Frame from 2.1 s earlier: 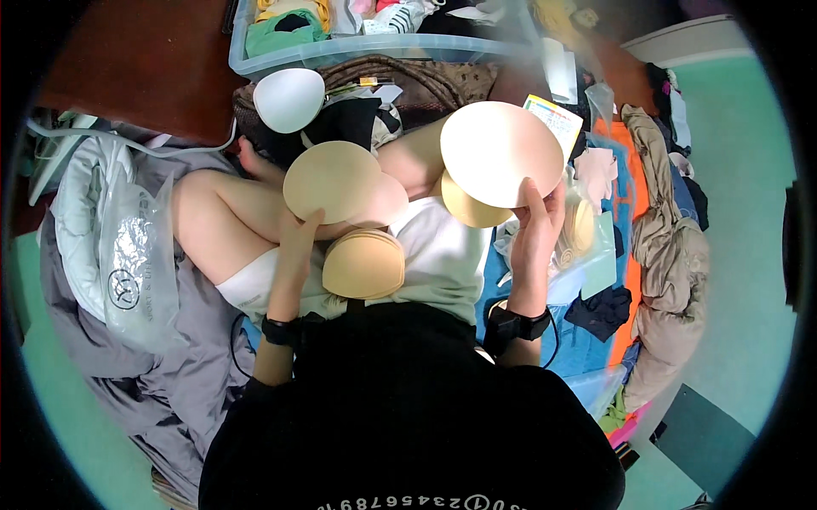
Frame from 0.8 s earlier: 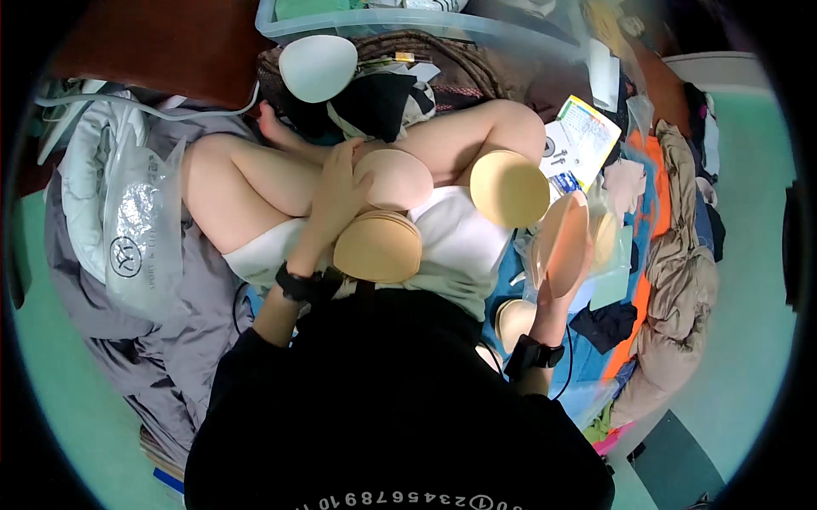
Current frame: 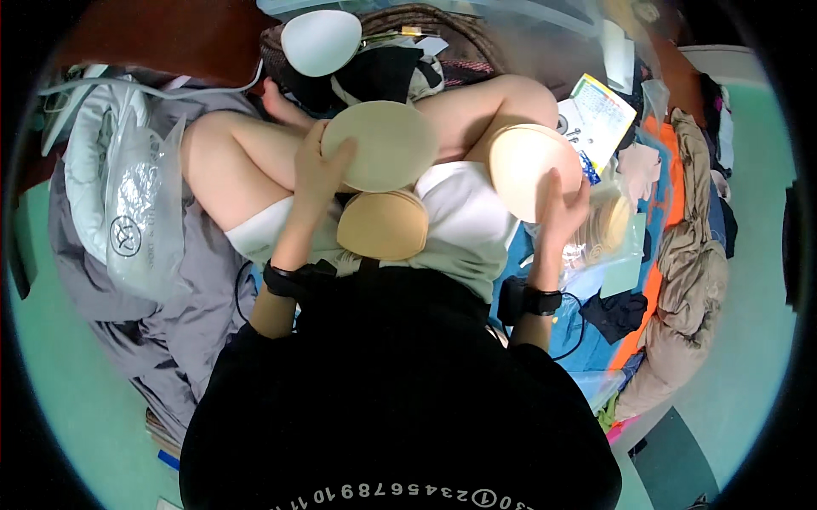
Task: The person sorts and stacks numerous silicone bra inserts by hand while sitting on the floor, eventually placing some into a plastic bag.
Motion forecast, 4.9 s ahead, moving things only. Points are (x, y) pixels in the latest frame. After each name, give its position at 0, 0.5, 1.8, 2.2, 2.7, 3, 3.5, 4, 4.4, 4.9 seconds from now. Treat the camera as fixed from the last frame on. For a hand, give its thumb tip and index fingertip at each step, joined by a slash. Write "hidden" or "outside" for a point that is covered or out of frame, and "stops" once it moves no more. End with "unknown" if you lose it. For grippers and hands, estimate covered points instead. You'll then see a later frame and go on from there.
stack of tan bra inserts: (383, 224) (383, 224) (385, 234) (379, 239) (411, 254) (417, 241) (409, 233) (410, 215) (396, 213) (390, 214)
peach oval bra insert: (534, 172) (599, 232) (522, 246) (505, 260) (470, 301) (474, 290) (466, 277) (493, 276) (428, 246) (413, 245)
beige oval bra insert: hidden (342, 162) (349, 148) (349, 148) (349, 148) (349, 148) (349, 148) (349, 148) (349, 148) (339, 137)
pale pink oval bra insert: (379, 145) hidden (507, 242) (477, 253) hidden hidden hidden (466, 232) hidden hidden
bunch of yellow bra inserts: (516, 170) (516, 170) (516, 170) (509, 184) (437, 227) (443, 213) (428, 198) hidden hidden hidden
left hand: (350, 142)/(343, 131) (313, 159)/(309, 132) (389, 241)/(398, 211) (380, 249)/(390, 210) (411, 263)/(429, 214) (413, 245)/(441, 192) (414, 238)/(424, 177) (411, 214)/(402, 166) (404, 205)/(396, 164) (331, 165)/(330, 136)
right hand: (557, 171)/(572, 169) (591, 217)/(608, 201) (532, 184)/(533, 177) (529, 195)/(534, 195) (456, 236)/(458, 221) (460, 228)/(459, 219) (445, 208)/(440, 195) (494, 192)/(504, 208) (429, 175)/(447, 184) (428, 164)/(442, 168)

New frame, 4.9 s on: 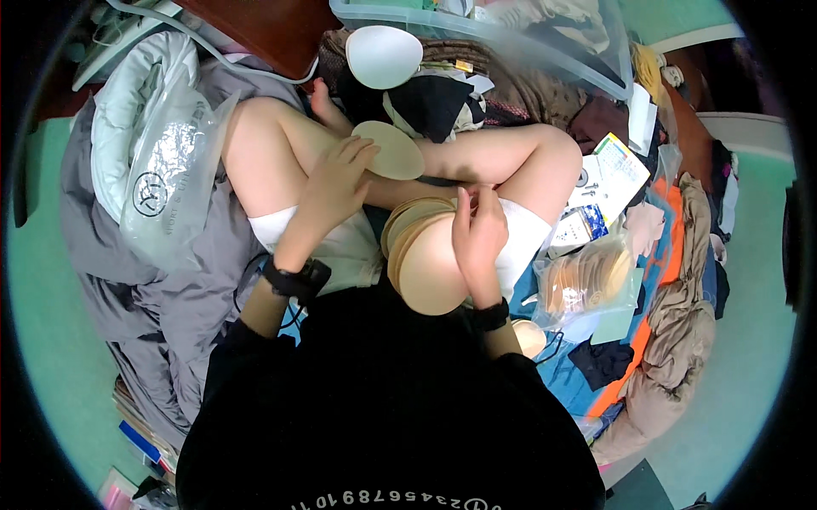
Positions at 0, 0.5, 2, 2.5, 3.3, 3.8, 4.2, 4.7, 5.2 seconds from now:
stack of tan bra inserts: (416, 232) (422, 231) (424, 237) (430, 230) (420, 236) (431, 241) (422, 237) (435, 247) (431, 245)
beige oval bra insert: (388, 150) (375, 129) (441, 276) hidden hidden hidden hidden hidden hidden
white teardrop bra insert: (384, 56) (384, 56) (587, 273) (430, 267) (408, 265) (424, 271) (411, 260) (432, 281) (394, 274)
bunch of cream teardrop bra inserts: (527, 338) (527, 338) (527, 338) (527, 338) (527, 338) (500, 337) (565, 356) (539, 318) (510, 324)
left hand: (369, 175)/(374, 147) (360, 158)/(362, 147) (420, 300)/(432, 295) (374, 259)/(390, 257) (406, 253)/(398, 202) (410, 253)/(405, 201) (408, 250)/(400, 203) (413, 256)/(420, 213) (374, 260)/(378, 245)
right hand: (460, 192)/(471, 198) (462, 225)/(476, 191) (603, 243)/(584, 223) (448, 245)/(451, 235) (513, 288)/(513, 283) (507, 339)/(521, 327) (580, 353)/(591, 332) (556, 314)/(560, 294) (537, 338)/(539, 333)

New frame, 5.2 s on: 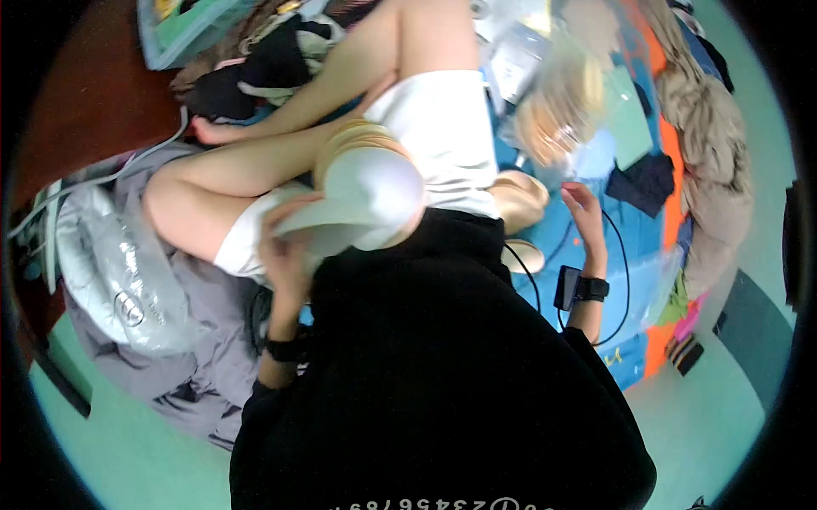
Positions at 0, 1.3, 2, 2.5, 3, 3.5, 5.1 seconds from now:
white teardrop bra insert: (325, 226) (223, 120) stops
bunch of cream teardrop bra inserts: (517, 200) (517, 200) (517, 200) (517, 200) (517, 200) (517, 200) (430, 205)
cream oval bra insert: (522, 256) (452, 93) (381, 119) (478, 18) (393, 71) (404, 136) (390, 216)
cream oval bra insert: hidden hidden (352, 86) (328, 80) (329, 98) (387, 133) hidden
left hand: (308, 225)/(300, 209) (224, 130)/(211, 118) (349, 107)/(354, 85) (300, 99)/(306, 83) (305, 100)/(328, 90) (313, 154)/(330, 134) (365, 206)/(374, 191)
right hand: (558, 192)/(558, 185) (494, 56)/(478, 37) (383, 81)/(395, 66) (510, 5)/(510, 1) (414, 34)/(421, 36) (397, 109)/(397, 69) (456, 170)/(442, 124)

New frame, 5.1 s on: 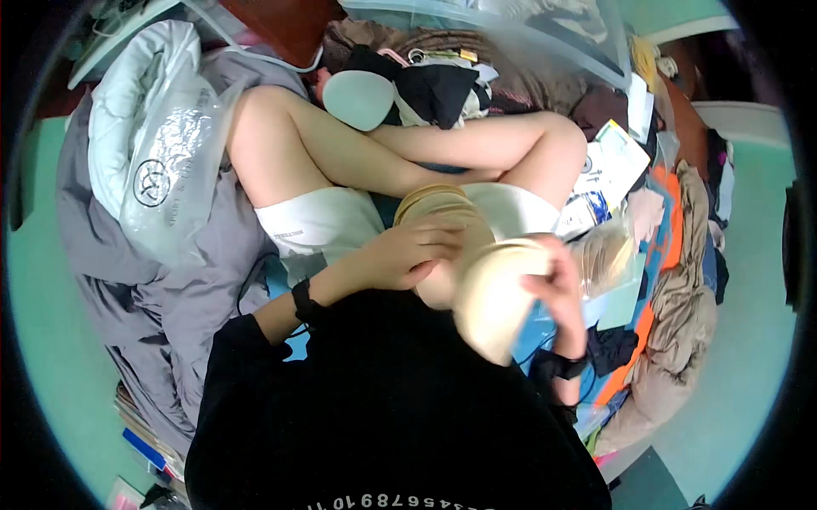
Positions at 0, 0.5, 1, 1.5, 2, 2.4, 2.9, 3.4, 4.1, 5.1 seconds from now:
stack of tan bra inserts: (440, 229) (434, 229) (465, 218) (448, 245) (440, 232) (440, 233) (457, 239) (464, 234) (470, 232) (447, 242)
white teardrop bra insert: (357, 99) (356, 101) (425, 243) (443, 277) (433, 271) (426, 272) (447, 286) (455, 295) (464, 289) (457, 297)
bunch of cream teardrop bra inserts: (500, 296) (440, 278) (446, 306) (439, 318) (426, 312) (422, 302) hidden hidden hidden hidden
clear plastic bag with black logo: hidden hidden hidden hidden (673, 143) (673, 143) (673, 143) (661, 143) (697, 87) (434, 77)
left hand: (435, 261)/(451, 255) (338, 91)/(327, 79) (401, 252)/(391, 211) (422, 278)/(405, 249) (417, 257)/(405, 200) (419, 262)/(404, 204) (414, 270)/(440, 246) (425, 285)/(459, 255) (439, 279)/(471, 240) (340, 146)/(319, 122)
right hand: (521, 280)/(530, 242) (463, 257)/(472, 224) (461, 257)/(478, 223) (482, 257)/(484, 220) (435, 256)/(457, 218) (434, 252)/(458, 207) (643, 138)/(640, 133) (645, 162)/(656, 163) (756, 159)/(760, 140) (478, 280)/(466, 221)

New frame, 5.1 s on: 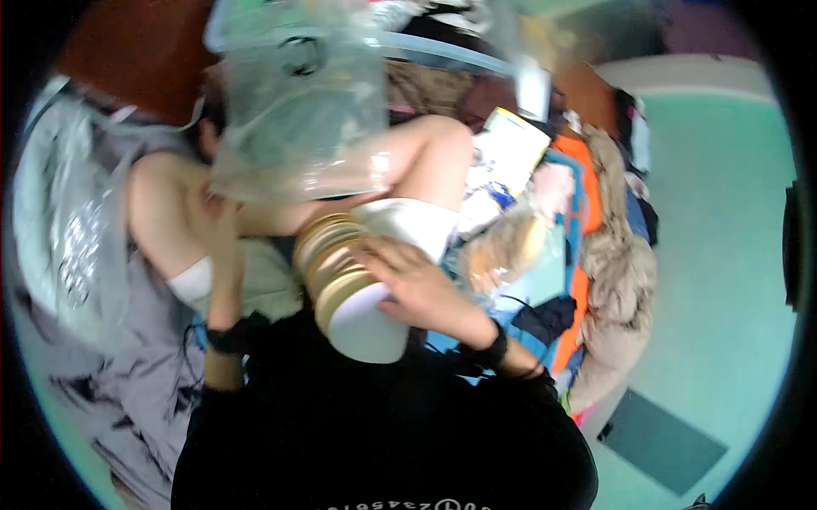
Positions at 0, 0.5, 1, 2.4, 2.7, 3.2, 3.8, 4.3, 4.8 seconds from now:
stack of tan bra inserts: (345, 274) (351, 275) (360, 281) (382, 251) (380, 253) (375, 243) (377, 251) (343, 264) (315, 269)
bunch of yellow bra inserts: hidden hidden hidden (368, 194) (362, 197) (364, 187) (361, 193) (340, 186) (333, 201)
white teardrop bra insert: (368, 324) (370, 322) (377, 327) (399, 314) (397, 322) (383, 309) (398, 307) (370, 292) (345, 281)
left hand: (230, 197)/(207, 176) (296, 248)/(294, 231) (309, 231)/(311, 220) (363, 208)/(361, 179) (356, 207)/(352, 185) (364, 197)/(356, 171) (358, 194)/(356, 177) (339, 187)/(334, 166) (323, 181)/(318, 167)
right hand: (385, 302)/(358, 251) (379, 301)/(365, 250) (380, 311)/(406, 246) (412, 289)/(396, 245) (407, 305)/(377, 274) (393, 288)/(365, 253) (421, 317)/(429, 236) (363, 272)/(382, 209) (344, 273)/(371, 209)

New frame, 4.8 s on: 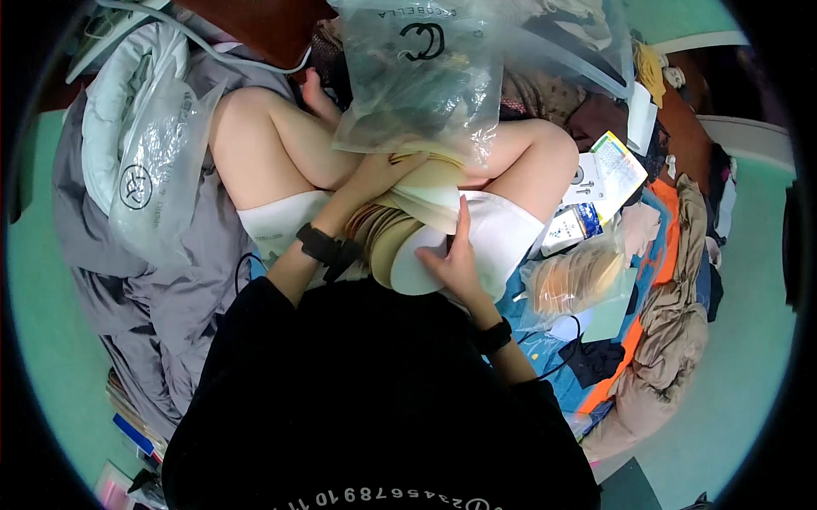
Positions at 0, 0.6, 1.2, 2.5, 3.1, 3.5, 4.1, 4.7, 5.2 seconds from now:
stack of tan bra inserts: (393, 240) (383, 254) (383, 254) (383, 254) (383, 254) (383, 254) (383, 254) (383, 254) hidden
bunch of yellow bra inserts: (428, 178) (423, 173) (420, 176) (449, 135) (471, 147) (445, 121) (431, 82) (396, 143) (373, 175)
white teardrop bra insert: (419, 261) (425, 282) stops
clear plastic bag with black logo: (421, 76) (421, 76) (421, 76) (410, 37) (371, 40) (384, 51) (415, 101) (389, 122) (383, 169)
left hand: (422, 156)/(420, 142) (417, 154)/(416, 140) (407, 156)/(414, 149) (409, 100)/(400, 91) (433, 138)/(426, 120) (445, 238)/(450, 226) (469, 253)/(463, 244) (506, 177)/(507, 160) (447, 264)/(457, 243)
right hand: (420, 254)/(463, 197) (438, 224)/(446, 163) (450, 203)/(435, 152) (470, 160)/(491, 118) (496, 175)/(506, 122) (463, 145)/(487, 95) (450, 100)/(472, 55) (453, 145)/(465, 117) (436, 185)/(442, 160)

